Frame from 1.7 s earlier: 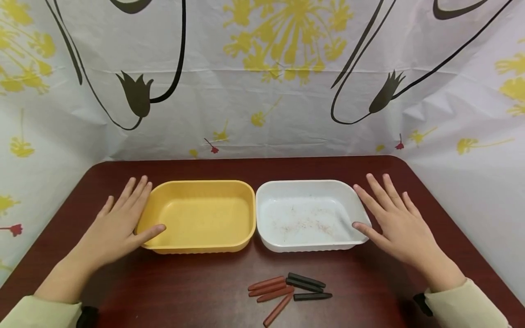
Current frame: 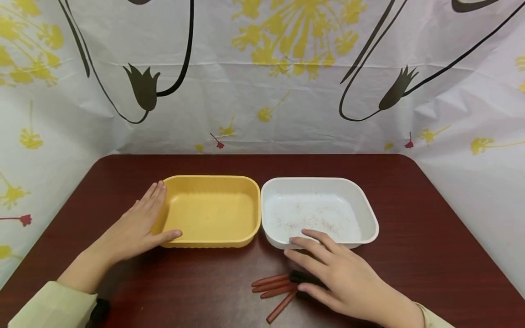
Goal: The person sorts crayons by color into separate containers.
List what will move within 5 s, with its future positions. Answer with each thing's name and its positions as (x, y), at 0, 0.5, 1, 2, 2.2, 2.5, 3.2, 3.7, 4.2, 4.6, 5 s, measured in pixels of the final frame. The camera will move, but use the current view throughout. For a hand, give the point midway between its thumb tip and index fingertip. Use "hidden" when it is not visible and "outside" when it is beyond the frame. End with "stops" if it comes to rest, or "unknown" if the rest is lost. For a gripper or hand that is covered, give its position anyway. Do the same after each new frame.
red crayon: (281, 307) (281, 307) (281, 307) (276, 310) (274, 310) (268, 305) (251, 286) (232, 270) (221, 256) (215, 241) (210, 227)
right hand: (296, 270) (285, 298) (286, 308) (287, 308) (285, 308) (280, 304) (262, 285) (244, 269) (233, 256) (225, 241) (220, 229)

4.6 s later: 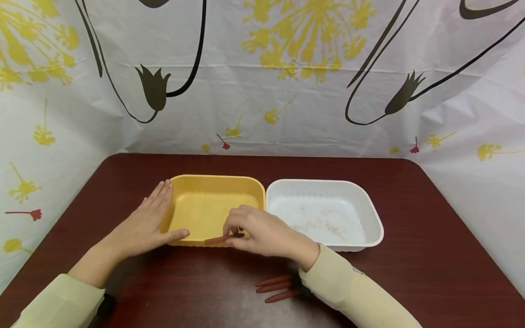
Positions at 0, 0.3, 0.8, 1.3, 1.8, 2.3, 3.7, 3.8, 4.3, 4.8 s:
red crayon: (221, 240) (216, 226) (217, 230) (225, 235) stops
right hand: (231, 240) (226, 228) (226, 228) (230, 229) (242, 233) (260, 254) (277, 284) (278, 284) (278, 285) (270, 283)

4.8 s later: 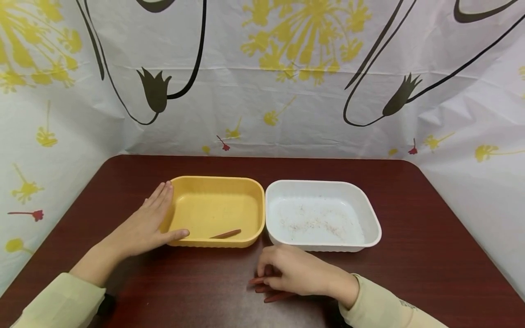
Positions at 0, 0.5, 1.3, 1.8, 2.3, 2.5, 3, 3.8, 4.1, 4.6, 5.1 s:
red crayon: (262, 281) (251, 275) (240, 248) (234, 232) (220, 228) (217, 227) (226, 236) stops
right hand: (268, 282) (257, 275) (248, 249) (237, 236) (226, 229) (223, 228) (227, 227) (245, 230) (254, 234) (265, 251) (271, 275)

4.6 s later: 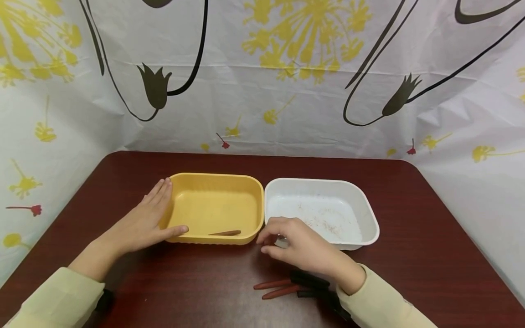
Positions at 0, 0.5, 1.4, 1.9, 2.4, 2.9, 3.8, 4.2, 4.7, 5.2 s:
red crayon: (272, 284) (272, 284) (272, 284) (266, 286) (264, 287) (257, 284) (241, 264) (229, 249) (224, 229) (221, 222)
right hand: (264, 249) (270, 272) (274, 285) (275, 289) (273, 289) (264, 285) (247, 264) (238, 250) (232, 230) (229, 223)

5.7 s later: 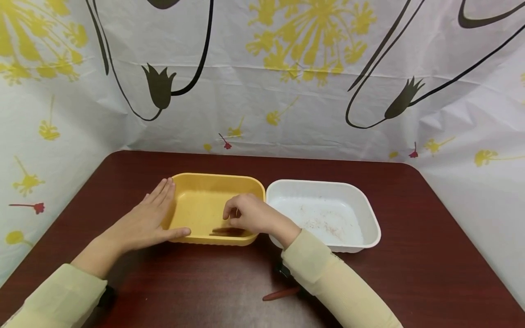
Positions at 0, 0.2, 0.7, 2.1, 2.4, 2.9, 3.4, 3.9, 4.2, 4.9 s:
red crayon: (228, 230) (229, 218) stops
red crayon: (281, 293) (281, 293) (281, 293) (281, 293) (281, 293) (281, 293) (281, 293) (273, 292) (273, 291) (267, 285)
right hand: (233, 222) (235, 220) (250, 217) (277, 250) (279, 264) (280, 284) (280, 291) (285, 296) (284, 295) (277, 288)

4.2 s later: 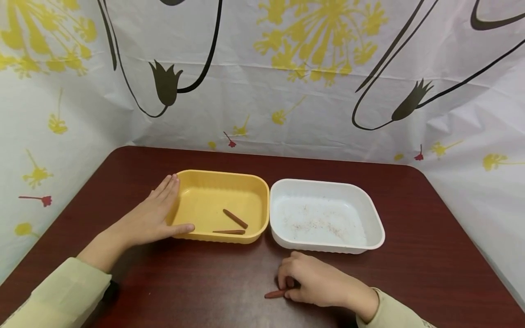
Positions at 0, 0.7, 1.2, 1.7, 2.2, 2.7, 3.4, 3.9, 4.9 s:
red crayon: (280, 293) (273, 288) (264, 279) (254, 271) (244, 256) (237, 241) (229, 221) (222, 219) (225, 227)
right hand: (289, 296) (282, 288) (273, 281) (264, 272) (254, 257) (247, 243) (239, 224) (231, 220) (252, 214)

